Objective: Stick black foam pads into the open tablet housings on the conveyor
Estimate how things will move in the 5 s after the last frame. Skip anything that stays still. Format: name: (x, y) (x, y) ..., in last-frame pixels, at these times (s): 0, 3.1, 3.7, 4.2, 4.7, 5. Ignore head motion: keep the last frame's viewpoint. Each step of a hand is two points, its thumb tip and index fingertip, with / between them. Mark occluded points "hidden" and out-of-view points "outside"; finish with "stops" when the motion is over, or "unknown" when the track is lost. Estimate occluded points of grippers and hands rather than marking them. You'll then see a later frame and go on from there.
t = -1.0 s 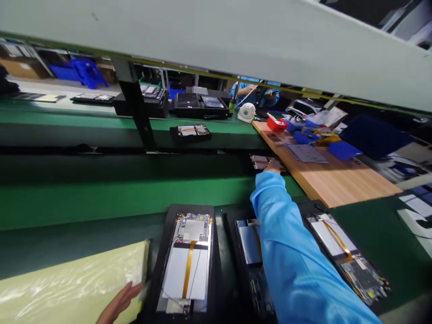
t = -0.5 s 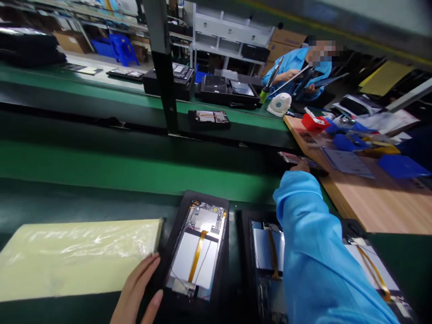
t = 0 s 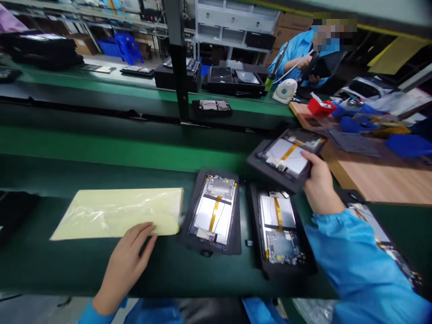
open tablet housing on black foam tray: (289, 155) hidden (219, 205) stops
yellow backing sheet with black pads: hidden outside outside (233, 318) outside outside
black foam pad: hidden outside outside (213, 258) (204, 311) (194, 320)
left hand: (154, 240)/(156, 228) outside outside/(56, 315) (223, 260)/(225, 239) (204, 292)/(211, 291) (190, 294)/(197, 302)

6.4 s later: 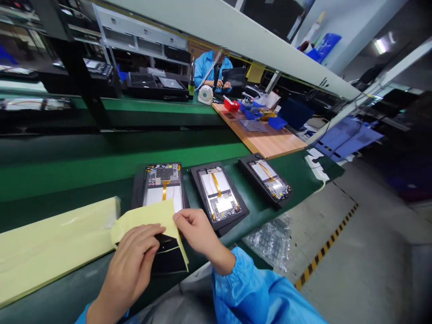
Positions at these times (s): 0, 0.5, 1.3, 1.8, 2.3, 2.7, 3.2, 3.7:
yellow backing sheet with black pads: (155, 238) (163, 235) (203, 188) stops
black foam pad: (164, 242) (170, 245) (112, 214) (123, 232) (146, 217) (141, 221) (128, 221) (113, 211)
left hand: (152, 241)/(160, 244) (150, 243)/(155, 256) (91, 220)/(103, 218) (99, 233)/(104, 236) (124, 225)/(133, 217) (126, 215)/(102, 206) (134, 218)/(93, 212) (122, 211)/(79, 204)
right hand: (172, 216)/(182, 230) (179, 207)/(188, 220) (201, 170)/(202, 170) (135, 228)/(141, 223) (160, 211)/(160, 217) (147, 218)/(152, 220) (142, 218)/(149, 220) (151, 209)/(158, 211)

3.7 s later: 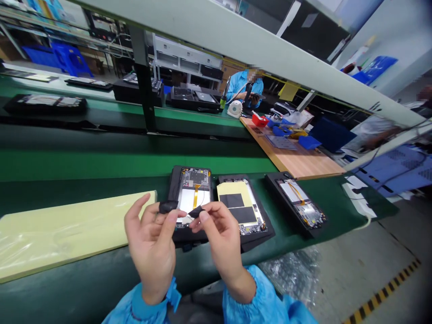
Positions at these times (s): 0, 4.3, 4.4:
small black foam strip: (196, 212) (219, 216) (217, 216)
right hand: (200, 211)/(200, 214) (219, 219)/(217, 200) (220, 218)/(218, 200)

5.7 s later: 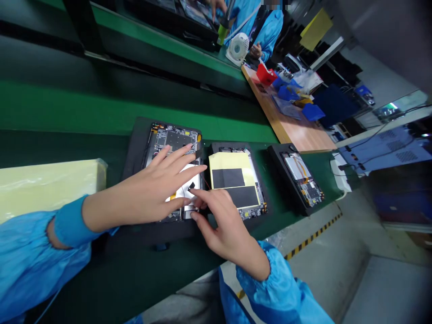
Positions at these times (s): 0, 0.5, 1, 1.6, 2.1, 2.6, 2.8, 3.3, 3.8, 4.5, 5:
black foam pad: (199, 155) (199, 154) (198, 153) (199, 154) (180, 149) (218, 154) (223, 157) (228, 160) stops
small black foam strip: (191, 187) (189, 205) (225, 195) (233, 178) (231, 169) (235, 174) (237, 186) (203, 204) (201, 204) stops
left hand: (191, 196)/(202, 168) (181, 191)/(203, 168) (188, 192)/(202, 165) (204, 195)/(204, 159) (165, 195)/(185, 174) (199, 202)/(220, 172) (200, 201)/(225, 171) (205, 201)/(227, 171) stops
right hand: (197, 211)/(188, 194) (198, 220)/(181, 212) (197, 230)/(197, 209) (204, 204)/(230, 181) (205, 200)/(229, 168) (211, 198)/(233, 177) (228, 198)/(234, 188) (218, 212)/(206, 209) (218, 217)/(203, 209) (214, 229)/(197, 210) (212, 232)/(198, 210)

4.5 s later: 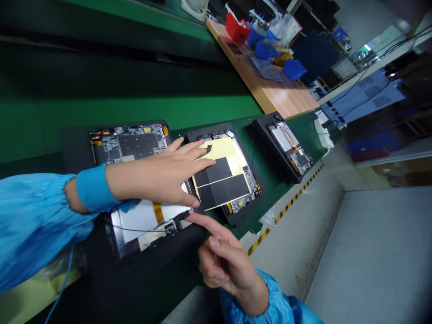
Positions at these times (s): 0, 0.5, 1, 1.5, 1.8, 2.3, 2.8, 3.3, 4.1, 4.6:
black foam pad: (209, 148) (209, 149) (210, 150) (213, 160) (211, 162) (211, 164) (210, 165) (194, 159) (194, 158) (195, 133)
small black foam strip: (182, 216) (185, 214) (186, 214) (190, 212) (191, 213) (189, 214) (191, 211) hidden hidden hidden
left hand: (194, 203)/(211, 161) (194, 202)/(211, 161) (195, 199)/(214, 162) (179, 208)/(216, 175) (180, 208)/(214, 175) (179, 209)/(213, 179) (184, 205)/(212, 179) (181, 215)/(202, 177) (186, 211)/(203, 174) (188, 185)/(202, 152)
right hand: (205, 239)/(184, 218) (204, 242)/(186, 216) (198, 245)/(187, 214) (202, 239)/(187, 215) (195, 217)/(190, 218) (192, 213)/(196, 222) (200, 223)/(190, 210) (199, 235)/(188, 217) (207, 204)/(199, 191) (180, 187)/(185, 185)

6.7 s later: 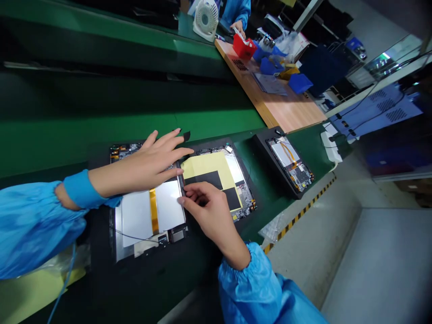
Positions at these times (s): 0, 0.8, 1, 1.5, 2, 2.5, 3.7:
left hand: (182, 167)/(191, 152) (180, 164)/(191, 149) (181, 164)/(190, 149) (182, 164)/(190, 148) (184, 164)/(189, 147) (176, 171)/(195, 150) (181, 181)/(196, 152)
right hand: (179, 199)/(182, 192) (183, 193)/(182, 197) (181, 190)/(181, 187) (180, 188)/(180, 190) (180, 180)/(181, 184) (182, 177)/(182, 182) (177, 172)/(181, 173)

